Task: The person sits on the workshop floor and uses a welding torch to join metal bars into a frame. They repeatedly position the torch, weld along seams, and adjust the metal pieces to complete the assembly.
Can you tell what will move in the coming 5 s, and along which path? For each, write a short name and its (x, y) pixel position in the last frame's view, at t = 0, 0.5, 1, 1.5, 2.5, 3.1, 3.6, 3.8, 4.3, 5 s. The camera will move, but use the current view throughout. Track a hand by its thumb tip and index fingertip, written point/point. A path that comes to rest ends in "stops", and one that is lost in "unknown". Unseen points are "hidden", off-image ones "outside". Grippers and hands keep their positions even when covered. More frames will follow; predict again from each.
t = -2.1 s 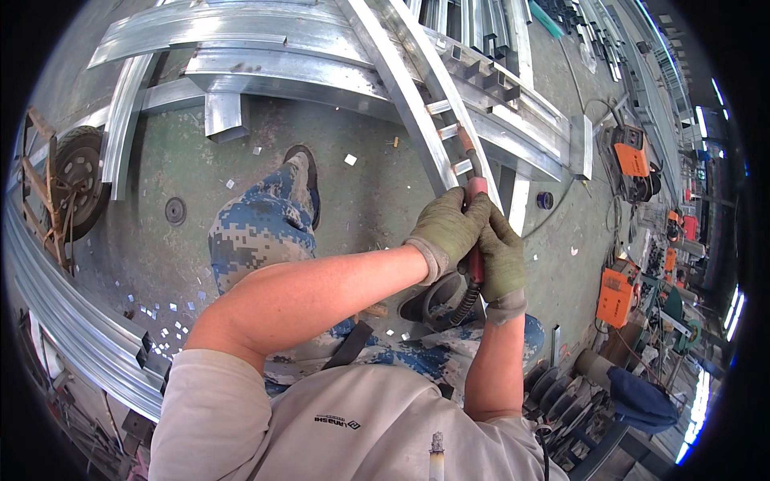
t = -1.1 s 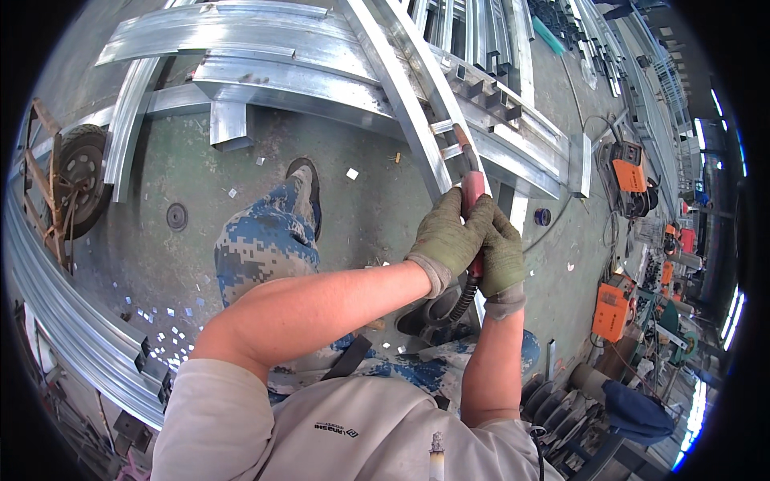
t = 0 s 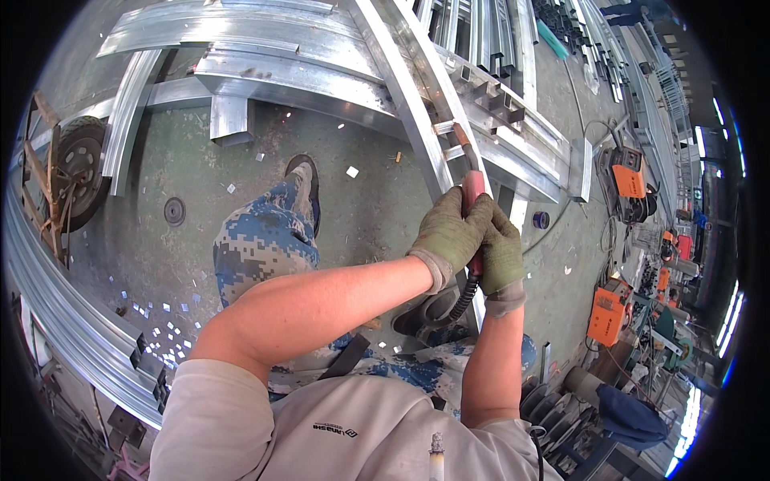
red-handled welding torch: (474, 185) (472, 183) (472, 184) (472, 184) (471, 189) (470, 187) (471, 189) (473, 190) (483, 198) (527, 293)
ladder-like metal frame: (446, 135) (446, 135) (446, 135) (446, 135) (446, 135) (446, 135) (446, 135) (446, 135) (446, 135) (460, 169)
left hand: (485, 199)/(473, 203) (484, 196)/(470, 200) (484, 195)/(471, 199) (482, 198)/(469, 200) (483, 201)/(472, 206) (482, 198)/(471, 203) (483, 201)/(473, 204) (485, 202)/(476, 205) (491, 209)/(485, 214) (457, 265)/(441, 255)
right hand: (476, 213)/(472, 199) (474, 210)/(470, 196) (472, 210)/(471, 195) (472, 211)/(471, 196) (470, 215)/(470, 199) (472, 209)/(471, 195) (471, 214)/(470, 199) (474, 210)/(475, 196) (482, 217)/(481, 201) (517, 306)/(515, 289)

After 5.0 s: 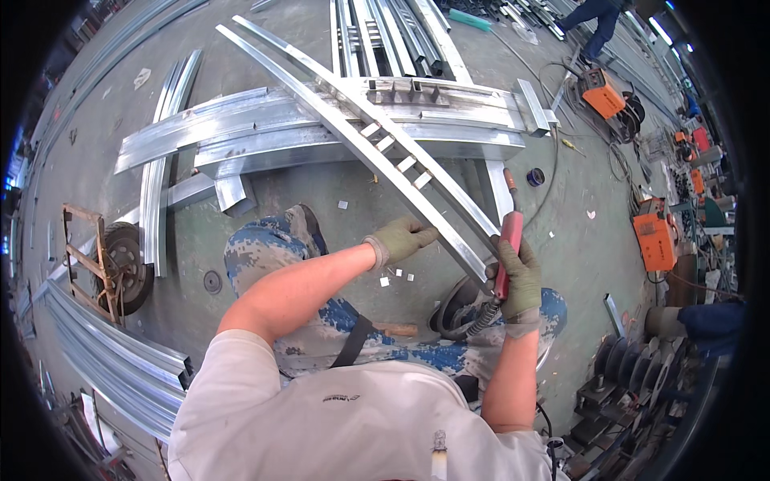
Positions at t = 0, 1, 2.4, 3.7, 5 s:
red-handled welding torch: (513, 228) (523, 238) (520, 237) (517, 242) (468, 245)
ladder-like metal frame: (396, 154) (381, 152) (380, 153) (385, 158) (372, 155)
left hand: (438, 234)/(428, 236) (443, 220)/(432, 229) (450, 224)/(432, 227) (448, 237)/(442, 237) (411, 225)/(396, 221)
right hand: (504, 242)/(503, 233) (513, 239)/(510, 235) (511, 239)/(506, 236) (509, 245)/(504, 244) (459, 251)/(454, 248)

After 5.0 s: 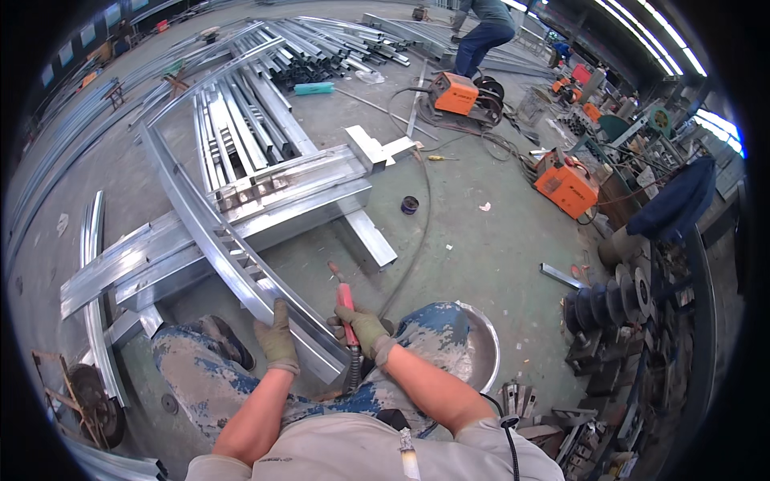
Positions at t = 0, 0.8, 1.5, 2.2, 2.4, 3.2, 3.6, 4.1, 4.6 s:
red-handled welding torch: (345, 298) (336, 303) (337, 300) (313, 321) (318, 325) (322, 324) (331, 321) (348, 323) (383, 328)
left hand: (280, 302)/(275, 303) (286, 301)/(274, 303) (293, 287)/(282, 292) (286, 296)/(274, 300) (293, 302)/(269, 306) (290, 299)/(281, 299) (289, 299)/(283, 297) (292, 295)/(292, 288) (309, 282)/(307, 275)
right hand: (337, 307)/(336, 306) (330, 313)/(329, 313) (329, 322)/(328, 312) (311, 348)/(307, 329) (312, 350)/(311, 331) (310, 354)/(316, 325) (319, 351)/(327, 329) (329, 343)/(341, 333) (360, 341)/(366, 338)

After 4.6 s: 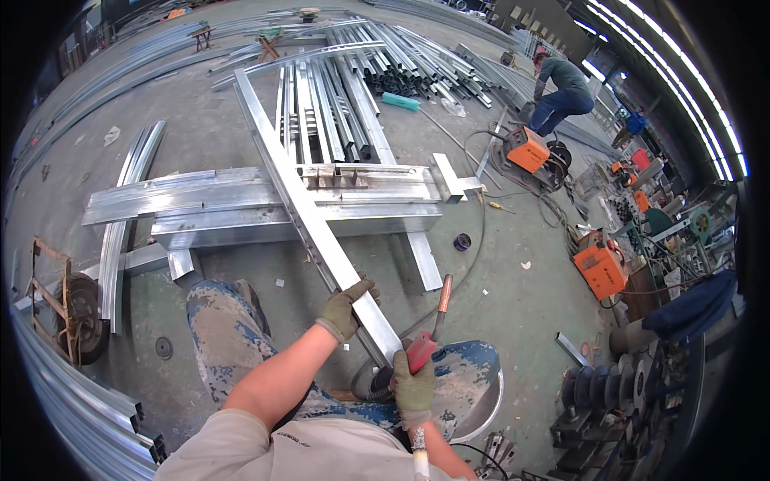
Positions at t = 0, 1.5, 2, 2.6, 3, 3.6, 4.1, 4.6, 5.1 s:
red-handled welding torch: (423, 348) (441, 333) (438, 325) (426, 330) (420, 333) (433, 319) (418, 323) (431, 322) (422, 324)
ladder-like metal frame: (310, 228) (317, 244) (316, 241) (312, 243) (309, 245) (313, 240) (304, 244) (309, 240) (311, 238)
left hand: (366, 284)/(363, 277) (389, 289)/(385, 284) (391, 286)/(384, 289) (382, 294)/(374, 296) (377, 296)/(371, 299) (381, 291)/(377, 289) (372, 289)/(355, 296) (373, 279)/(365, 289) (378, 286)/(361, 294)
right hand: (399, 353)/(403, 352) (422, 340)/(430, 329) (417, 331)/(422, 325) (405, 336)/(407, 332) (401, 336)/(401, 336) (412, 326)/(413, 331) (399, 328)/(399, 331) (413, 324)/(413, 323) (409, 333)/(400, 327)

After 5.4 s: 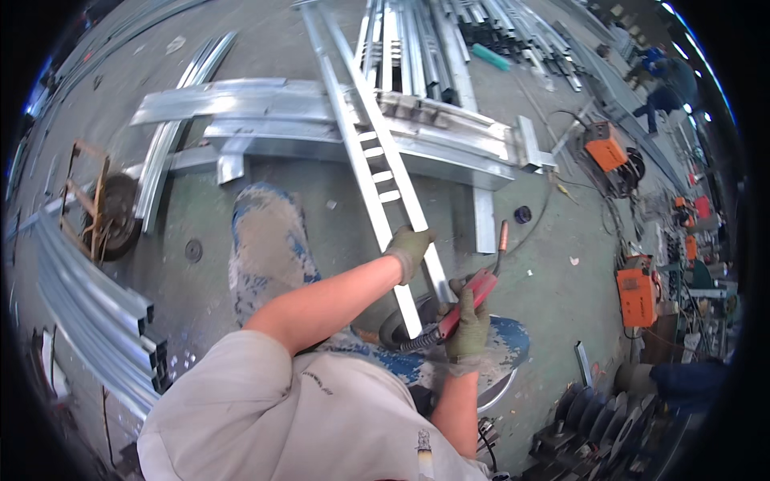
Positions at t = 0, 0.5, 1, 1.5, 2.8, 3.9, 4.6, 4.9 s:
red-handled welding torch: (481, 286) (614, 301) (574, 284) (523, 271) (506, 260) stops
ladder-like metal frame: (379, 166) (370, 167) (371, 168) (359, 167) (361, 166) (345, 134) (346, 109) (366, 75)
left hand: (432, 234)/(417, 237) (418, 229)/(412, 230) (412, 230)/(409, 234) (400, 228)/(396, 230) (346, 209)/(316, 198) (323, 219)/(313, 202) (333, 149)/(326, 152) (354, 103)/(359, 110)
right hand: (469, 289)/(463, 281) (604, 289)/(603, 288) (570, 275)/(568, 278) (538, 279)/(535, 275) (375, 306)/(384, 293) (307, 270)/(314, 270) (313, 198)/(324, 204) (365, 139)/(369, 152)

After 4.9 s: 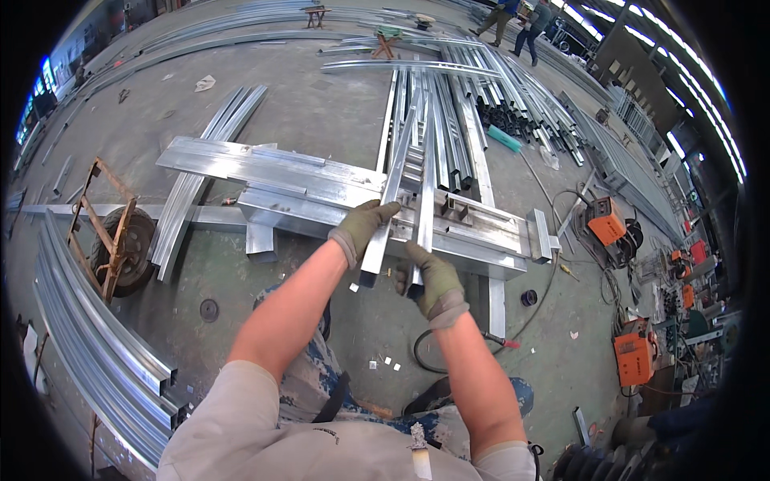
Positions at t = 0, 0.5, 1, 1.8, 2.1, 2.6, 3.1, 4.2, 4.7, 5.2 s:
ladder-like metal frame: (410, 178) (431, 146) (425, 127) (455, 155) (454, 163) (452, 149) (458, 138) stops
left hand: (397, 205)/(398, 209) (425, 208)/(418, 194) (420, 175)/(406, 171) (466, 229)/(455, 209) (461, 243)/(438, 219) (446, 210)/(440, 197) (461, 200)/(447, 193) (460, 215)/(450, 201) (431, 222)/(430, 216) outside
right hand: (407, 244)/(406, 253) (440, 203)/(439, 209) (434, 175)/(431, 183) (476, 222)/(475, 226) (472, 239)/(465, 243) (454, 213)/(449, 218) (466, 192)/(465, 198) (464, 211)/(455, 211) (419, 313)/(412, 310) (428, 331)/(423, 332)

